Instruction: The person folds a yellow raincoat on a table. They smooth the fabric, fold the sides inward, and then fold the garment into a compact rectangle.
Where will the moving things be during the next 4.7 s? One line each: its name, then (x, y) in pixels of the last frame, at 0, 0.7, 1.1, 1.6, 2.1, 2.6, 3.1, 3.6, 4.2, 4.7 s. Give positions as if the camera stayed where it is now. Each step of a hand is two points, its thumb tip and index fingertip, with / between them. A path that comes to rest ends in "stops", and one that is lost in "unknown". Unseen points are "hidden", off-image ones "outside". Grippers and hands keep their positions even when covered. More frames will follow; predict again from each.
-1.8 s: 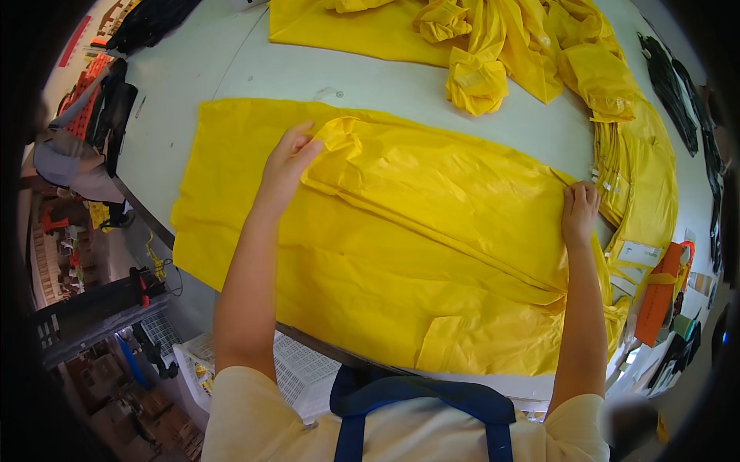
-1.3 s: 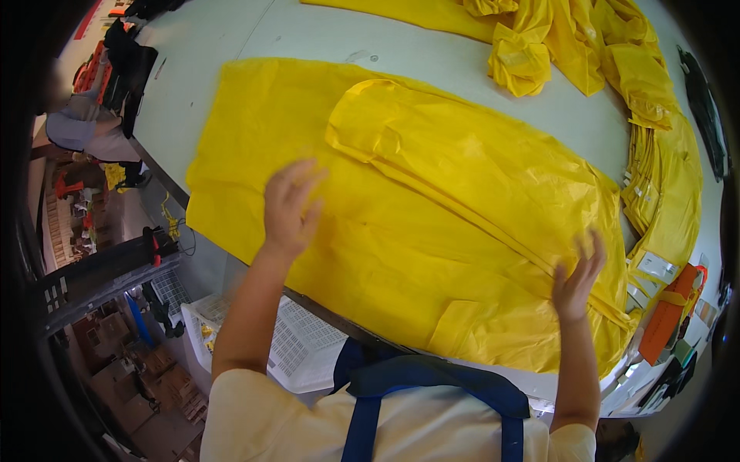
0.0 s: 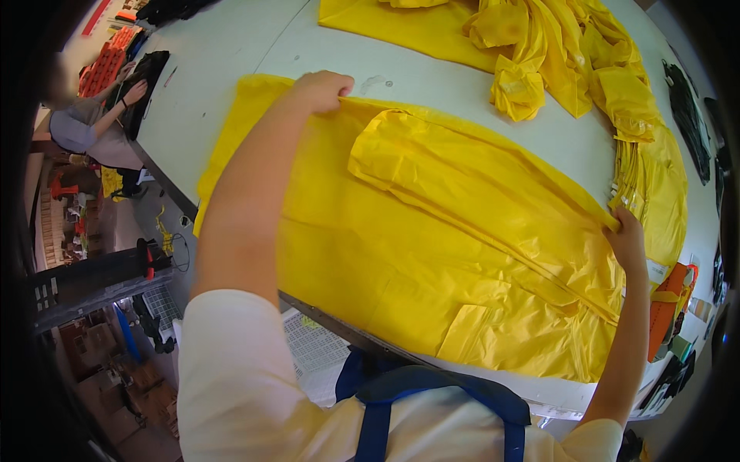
yellow raincoat: (422, 231) (434, 300) (457, 298) (399, 277) (364, 265) (347, 264) (386, 275) (403, 309) (547, 320) (542, 330)
left hand: (332, 102)/(340, 95) (388, 317)/(397, 284) (386, 308)/(396, 278) (312, 254)/(303, 228) (233, 188)/(242, 167) (208, 170)/(203, 154) (236, 249)/(243, 245) (188, 253)/(191, 230) (559, 371)/(573, 357) (417, 341)/(452, 334)
right hand: (611, 235)/(619, 227) (541, 366)/(542, 358) (610, 323)/(612, 312) (451, 350)/(462, 321) (463, 349)/(475, 323) (460, 351)/(472, 328) (415, 339)/(446, 308) (406, 341)/(433, 313) (397, 370)/(397, 349) (623, 342)/(624, 339)

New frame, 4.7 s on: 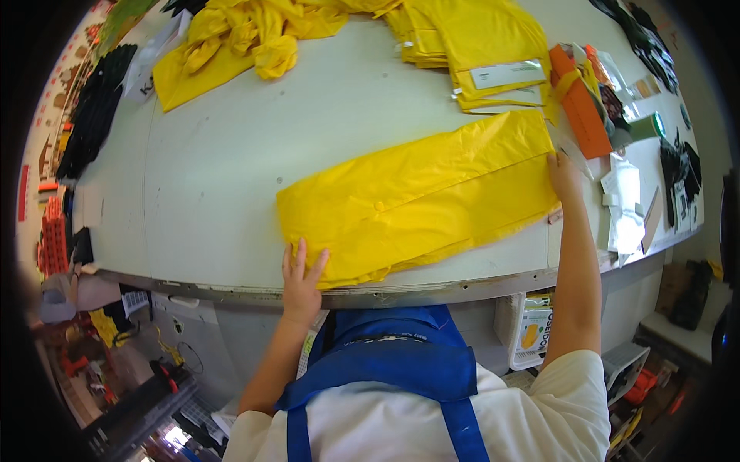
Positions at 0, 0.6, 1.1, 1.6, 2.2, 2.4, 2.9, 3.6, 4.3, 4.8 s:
yellow raincoat: (422, 199) (387, 222) (385, 225) (387, 226) (470, 198) (461, 202) (448, 204) (442, 205) (430, 197) (429, 195)
left hand: (310, 278)/(323, 251) (339, 270)/(331, 241) (274, 198)/(270, 200) (268, 258)/(268, 246) (488, 249)/(495, 207) (397, 273)/(389, 229) (377, 248)/(397, 220) (420, 254)/(436, 224) (423, 266)/(421, 252) (429, 271)/(422, 258)
right hand: (553, 154)/(557, 153) (473, 202)/(488, 176) (473, 202)/(489, 177) (373, 221)/(382, 189) (392, 219)/(392, 191) (387, 218)/(389, 189) (425, 293)/(422, 270) (499, 224)/(511, 215) (472, 173)/(478, 144) (522, 163)/(538, 148)

